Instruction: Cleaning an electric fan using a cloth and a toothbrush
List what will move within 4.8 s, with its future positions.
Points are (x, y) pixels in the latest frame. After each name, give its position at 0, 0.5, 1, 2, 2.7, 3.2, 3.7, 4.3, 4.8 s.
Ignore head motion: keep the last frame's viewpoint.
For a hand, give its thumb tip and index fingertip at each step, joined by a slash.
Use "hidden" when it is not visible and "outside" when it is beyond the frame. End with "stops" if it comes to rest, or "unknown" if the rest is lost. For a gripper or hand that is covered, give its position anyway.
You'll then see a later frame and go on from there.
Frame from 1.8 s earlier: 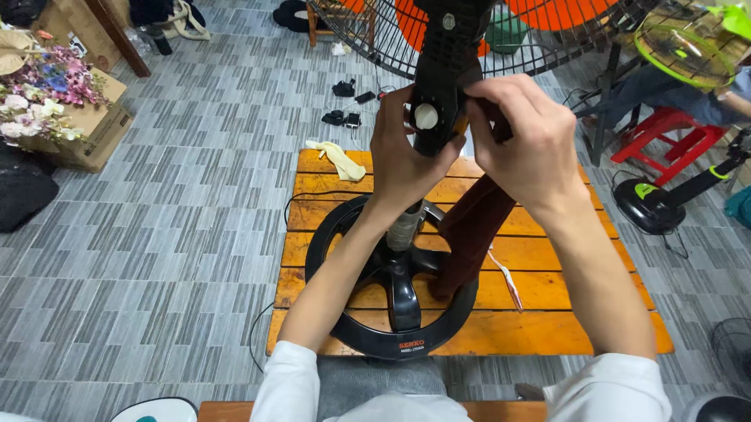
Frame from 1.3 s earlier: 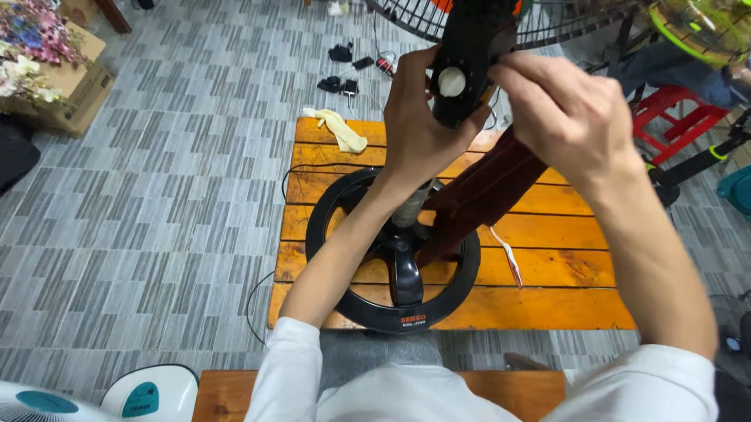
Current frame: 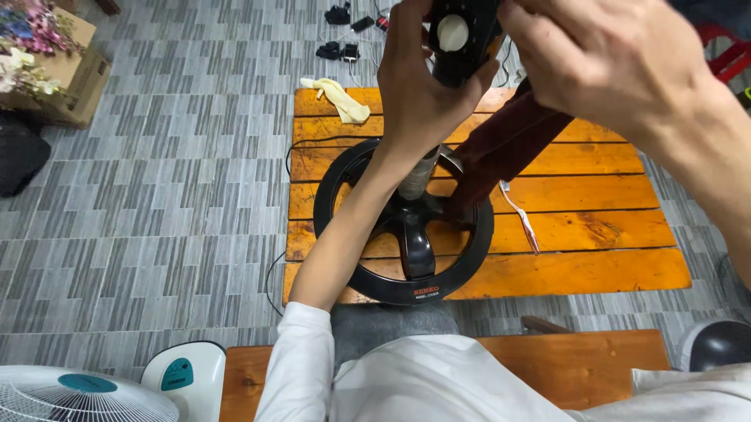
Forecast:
dark maroon cloth: (507, 141) (522, 140) (497, 186) (510, 145) (527, 152) (539, 156) (566, 149) (559, 139) (544, 131)
left hand: (490, 62)/(442, 2) (488, 59)/(446, 3) (489, 62)/(448, 6) (489, 63)/(446, 6) (489, 65)/(445, 9) (492, 61)/(450, 3) (505, 63)/(455, 8) (498, 60)/(453, 8) (499, 59)/(449, 6)
right hand: (547, 21)/(514, 7) (522, 8)/(542, 8) (512, 7)/(515, 6) (521, 8)/outside unknown

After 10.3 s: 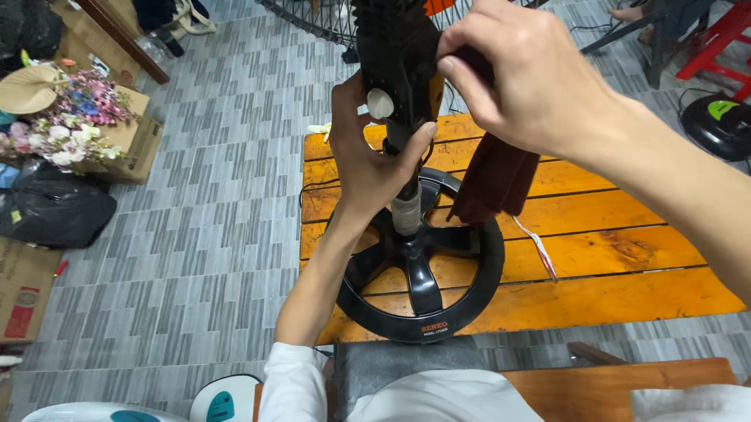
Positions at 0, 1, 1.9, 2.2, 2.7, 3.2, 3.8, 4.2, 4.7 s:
dark maroon cloth: (498, 176) (523, 199) (478, 205) (478, 200) (477, 202) (488, 203) (443, 230) (437, 236) (414, 240)
left hand: (430, 121)/(373, 70) (435, 124)/(380, 74) (433, 122)/(377, 73) (430, 123)/(374, 74) (432, 124)/(372, 73) (432, 129)/(370, 71) (418, 133)/(367, 74) (419, 135)/(366, 76) (418, 133)/(381, 97)
right hand: (449, 57)/(451, 53) (449, 93)/(448, 88) (445, 100)/(449, 88) (466, 99)/(447, 86) (450, 87)/(458, 113) (480, 105)/(484, 96) (438, 122)/(428, 112) (428, 117)/(436, 111) (428, 132)/(424, 120)

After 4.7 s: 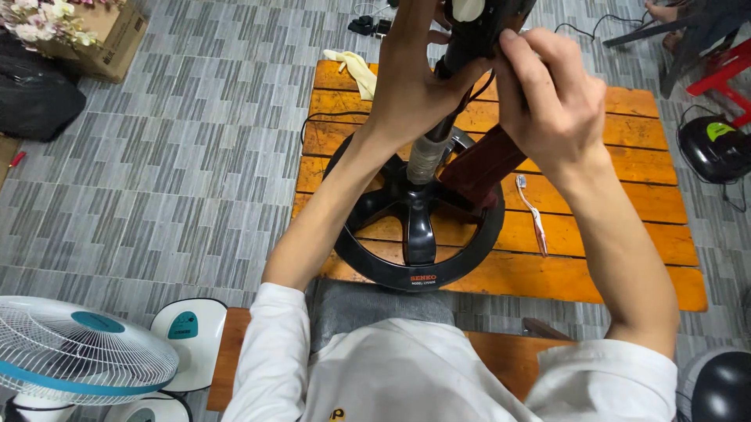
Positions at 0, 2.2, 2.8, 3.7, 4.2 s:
dark maroon cloth: (483, 162) (516, 174) (492, 198) (477, 196) (477, 196)
white and pink toothbrush: (534, 213) (534, 213) (534, 213) (473, 109) (466, 93)
left hand: (484, 57)/outside (484, 56)/(463, 5) (503, 154)/(469, 175) (470, 140)/(416, 67) (462, 122)/(458, 111)
right hand: (504, 53)/(509, 35) (524, 54)/(524, 78) (508, 171)/(515, 145) (495, 124)/(484, 130) (490, 106)/(475, 121)

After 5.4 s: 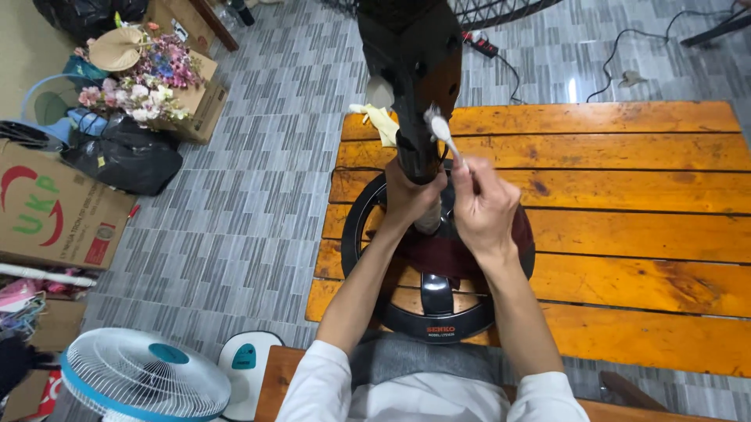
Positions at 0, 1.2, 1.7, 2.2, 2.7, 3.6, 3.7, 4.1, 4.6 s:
white and pink toothbrush: (454, 152) (481, 131) (469, 134) (457, 151) (485, 103) (459, 105) (458, 120) (454, 110) (469, 103)
right hand: (460, 165)/(455, 174) (488, 152)/(477, 167) (471, 163)/(460, 178) (458, 176)/(448, 190) (495, 134)/(489, 156) (467, 142)/(460, 161) (467, 159)/(461, 180) (462, 144)/(451, 162) (462, 140)/(453, 157)

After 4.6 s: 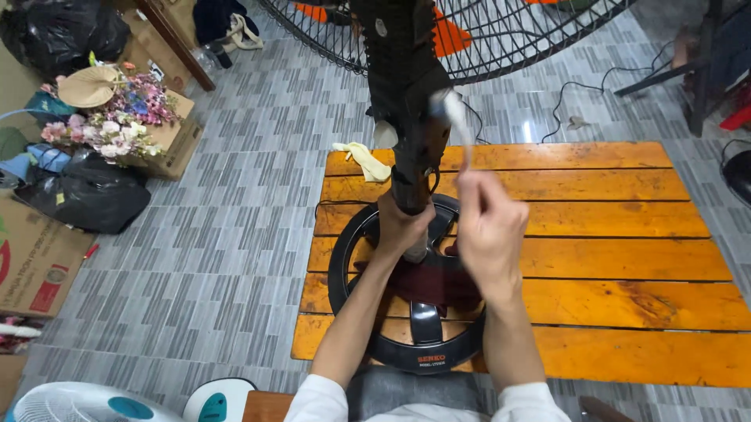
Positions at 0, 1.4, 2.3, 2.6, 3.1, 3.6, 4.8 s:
dark maroon cloth: (439, 279) (439, 279) (449, 277) (452, 278) (584, 259) (579, 299) (558, 267)
white and pink toothbrush: (466, 143) (445, 80) (491, 287) (519, 287) (750, 284) (692, 264) (631, 310)
left hand: (431, 205)/(427, 192) (429, 207)/(413, 213) (415, 301)/(398, 281) (421, 286)/(417, 287) (542, 248)/(530, 227) (599, 285)/(596, 297) (551, 254)/(552, 253)
right hand: (462, 174)/(452, 189) (458, 98)/(527, 116) (466, 306)/(491, 313) (476, 293)/(497, 314) (677, 261)/(694, 262) (616, 278)/(648, 309) (616, 326)/(605, 349)

